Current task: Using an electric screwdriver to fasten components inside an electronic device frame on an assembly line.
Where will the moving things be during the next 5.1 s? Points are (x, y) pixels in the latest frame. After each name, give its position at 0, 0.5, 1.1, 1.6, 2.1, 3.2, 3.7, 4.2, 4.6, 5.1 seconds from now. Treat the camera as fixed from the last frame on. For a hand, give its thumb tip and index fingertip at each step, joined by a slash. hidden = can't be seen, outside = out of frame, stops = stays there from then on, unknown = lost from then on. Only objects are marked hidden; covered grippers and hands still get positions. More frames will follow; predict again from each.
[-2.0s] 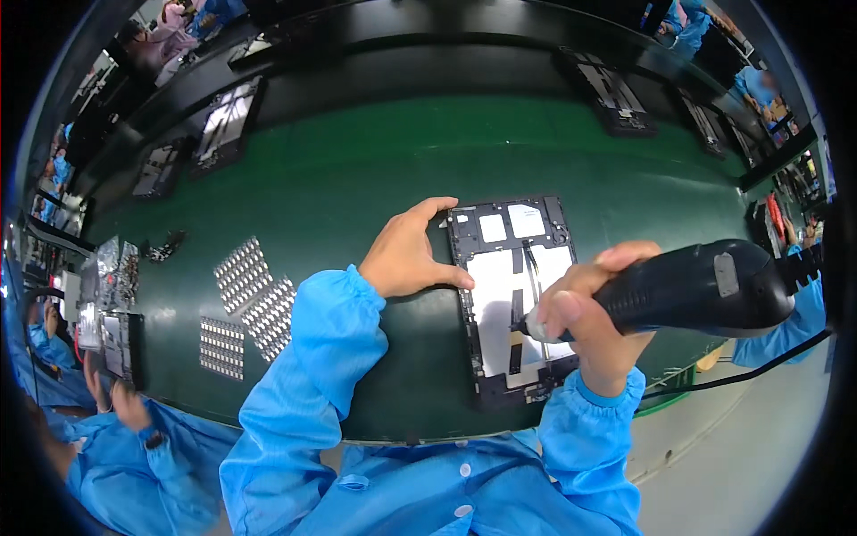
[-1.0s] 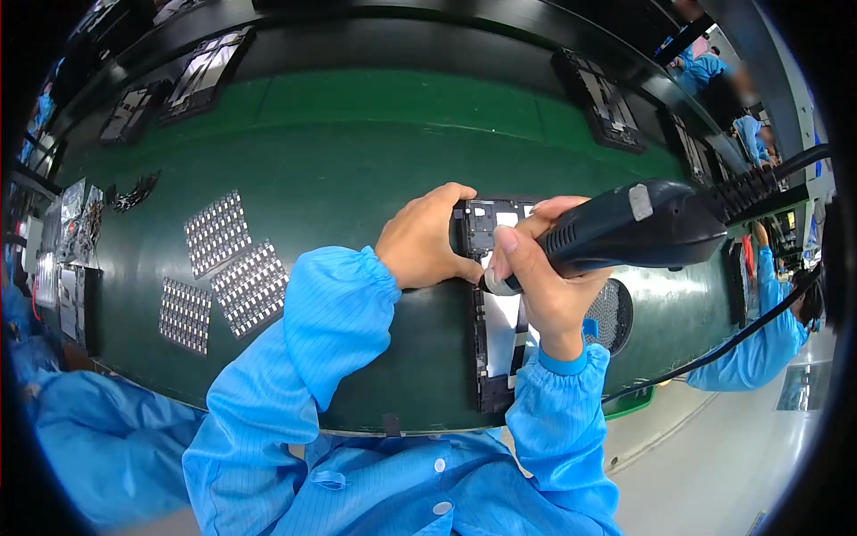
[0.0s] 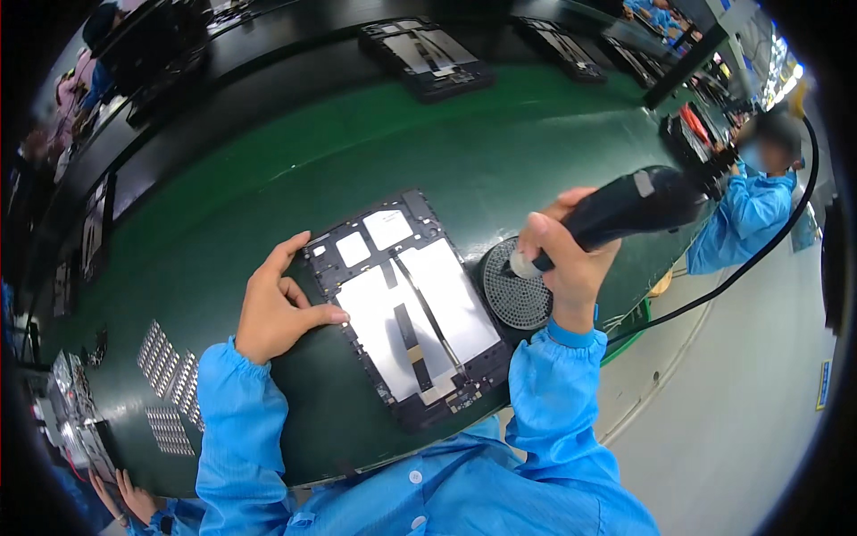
black electric screwdriver: (619, 212) (592, 197) (539, 219) (377, 191) (367, 217) (577, 213) (482, 222) (390, 249) (426, 231) (645, 206)
black tablet frame with silver panels: (404, 306) (404, 306) (404, 306) (404, 306) (404, 306) (356, 259) (233, 125) (187, 155) stops
black tablet frame with silver panels: (426, 56) (426, 56) (426, 56) (426, 56) (426, 56) (426, 56) (426, 56) (343, 68) (362, 85) (390, 273)
left hand: (340, 316)/(306, 239) (341, 318)/(310, 235) (349, 301)/(322, 234) (341, 292)/(322, 238) (344, 289)/(321, 232) (399, 365)/(403, 329) (234, 182)/(225, 153) (313, 139)/(333, 87) (323, 160)/(329, 115) (372, 399)/(385, 354)
right hand: (534, 219)/(561, 197) (504, 218)/(530, 191) (400, 260)/(438, 197) (288, 265)/(298, 220) (282, 290)/(286, 243) (473, 230)/(510, 186) (423, 268)/(440, 201) (388, 295)/(399, 248) (462, 270)/(421, 253) (672, 238)/(587, 185)

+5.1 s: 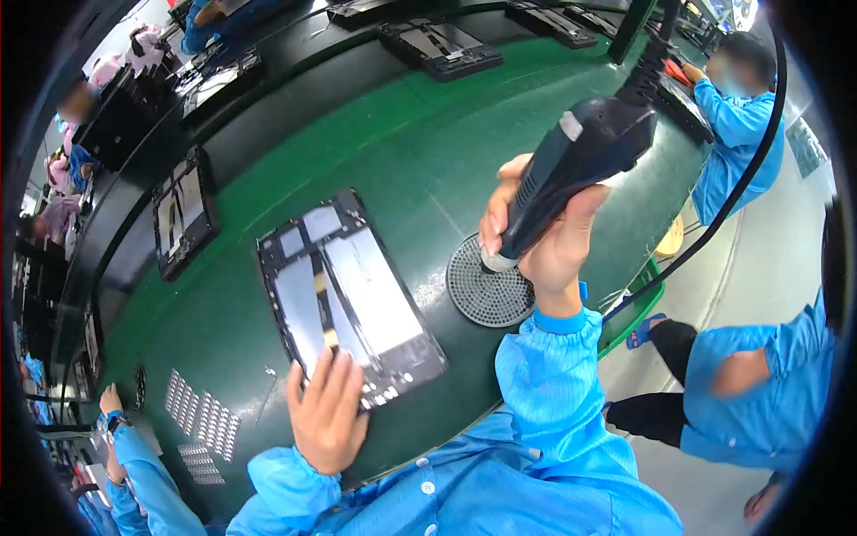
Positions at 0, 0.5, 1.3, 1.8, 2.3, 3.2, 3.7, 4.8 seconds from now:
black electric screwdriver: (569, 167) (547, 175) (596, 193) (489, 217) (492, 227) (497, 213) (307, 231) (259, 231)
black tablet frame with silver panels: (345, 297) (371, 310) (386, 305) stops
thin metal bracket strip: (268, 386) (268, 386) (268, 386) (285, 377) (286, 372) (298, 314) (302, 318) (305, 311)
left hand: (356, 416)/(353, 372) (416, 429)/(398, 398) (360, 398)/(347, 379) (305, 374)/(294, 360) (304, 375)/(295, 372) (315, 309)/(315, 304) (318, 307)/(311, 308) (321, 301)/(321, 304)
right hand: (612, 194)/(499, 165) (581, 204)/(482, 180) (662, 222)/(540, 157) (593, 227)/(430, 159) (581, 245)/(428, 172) (585, 231)/(423, 189) (355, 228)/(254, 234) (277, 243)/(242, 248)

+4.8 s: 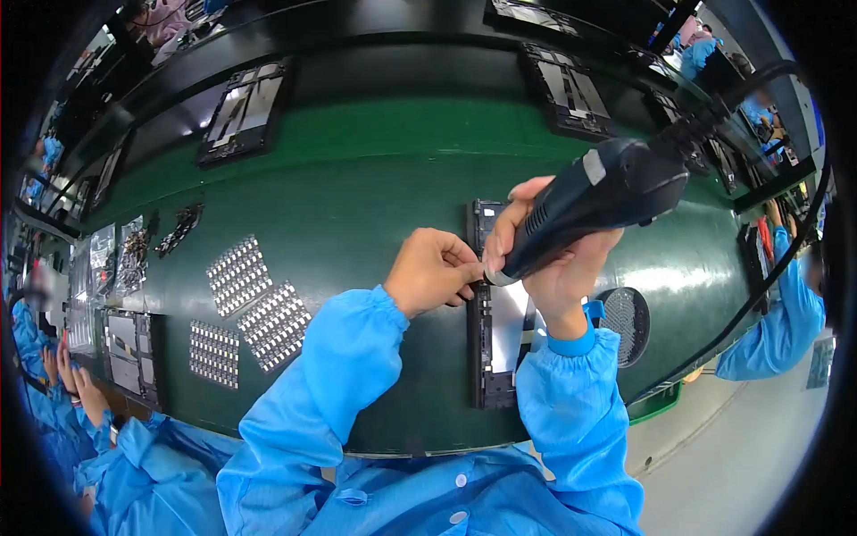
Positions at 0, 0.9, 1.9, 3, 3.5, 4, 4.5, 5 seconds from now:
black electric screwdriver: (583, 204) (572, 200) hidden hidden hidden (673, 321) (728, 296) (707, 275)
left hand: (481, 269)/(476, 271) (411, 317)/(406, 311) (436, 346)/(439, 333) (451, 328)/(431, 333) (455, 332)/(427, 332) (446, 336)/(426, 339) (414, 332)/(410, 331) (436, 337)/(413, 350)
right hand: (629, 240)/(509, 189) (485, 225)/(507, 182) (502, 248)/(528, 210) (539, 223)/(569, 196) unknown

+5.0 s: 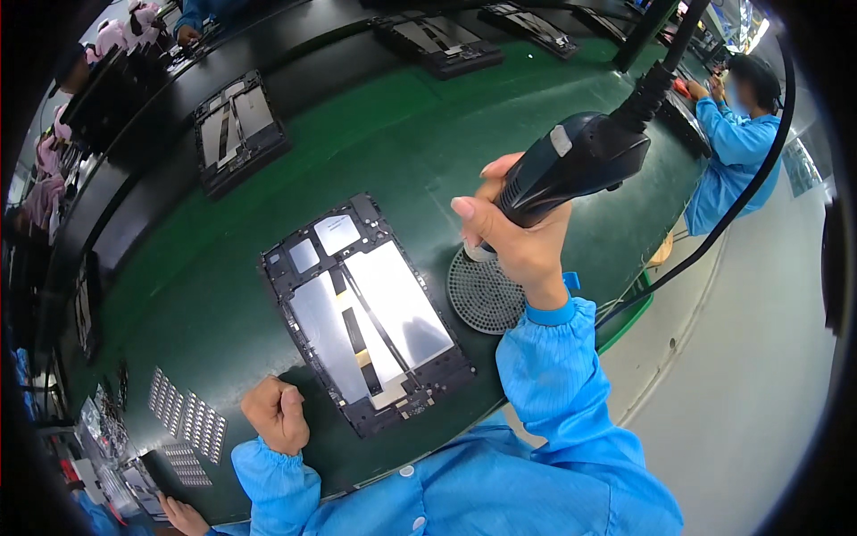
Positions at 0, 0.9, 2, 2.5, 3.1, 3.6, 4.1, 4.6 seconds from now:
black electric screwdriver: (560, 170) (547, 170) (340, 229) (280, 217) (278, 219) (314, 205) (425, 294) (455, 261)
black tablet frame with silver panels: (364, 315) (364, 315) (364, 315) (364, 315) (364, 315) (369, 303) (246, 132) (216, 148)
thin metal bracket strip: hidden (291, 394) (333, 390) (339, 391) (341, 395) hidden hidden hidden
left hand: (292, 387)/(292, 400) (307, 377)/(297, 374) (336, 379)/(326, 366) (336, 377)/(330, 368) (345, 387)/(334, 378) (405, 406)/(388, 384) (240, 206)/(228, 187) (663, 316)/(661, 313)
right hand: (459, 206)/(485, 168) (453, 208)/(477, 173) (269, 281)/(277, 238) (235, 275)/(240, 233) (237, 276)/(241, 237) (244, 264)/(251, 215) (337, 352)/(346, 309) outside

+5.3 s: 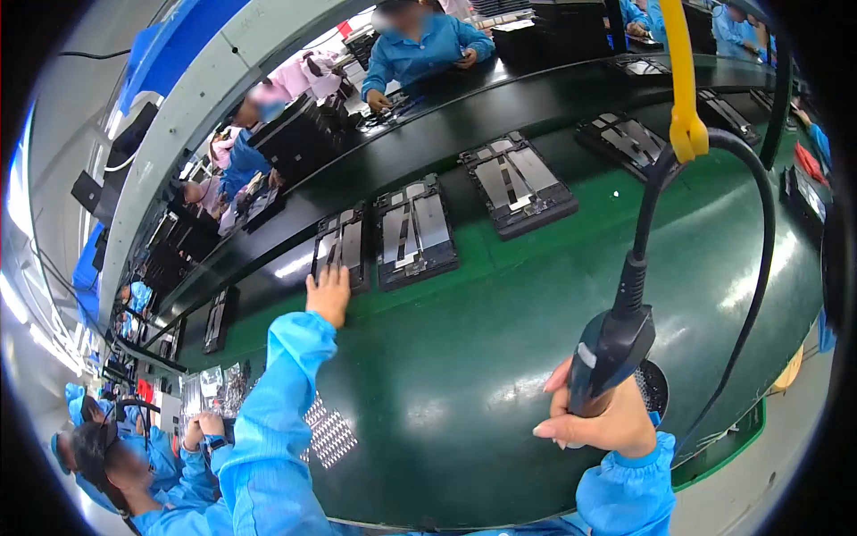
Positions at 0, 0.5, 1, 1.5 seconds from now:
black electric screwdriver: (609, 355) (634, 345) (701, 370) (687, 369)
black tablet frame with silver panels: (340, 248) (303, 277) (515, 377) (525, 378)
sheet of small metal brackets: (332, 437) (332, 437) (332, 437) (413, 421)
left hand: (334, 305)/(341, 265) (261, 308)/(260, 288) (512, 463)/(512, 434) (467, 458)/(442, 423)
right hand: (541, 436)/(553, 383) (566, 415)/(575, 336) (665, 414)/(682, 335) (617, 435)/(643, 358)

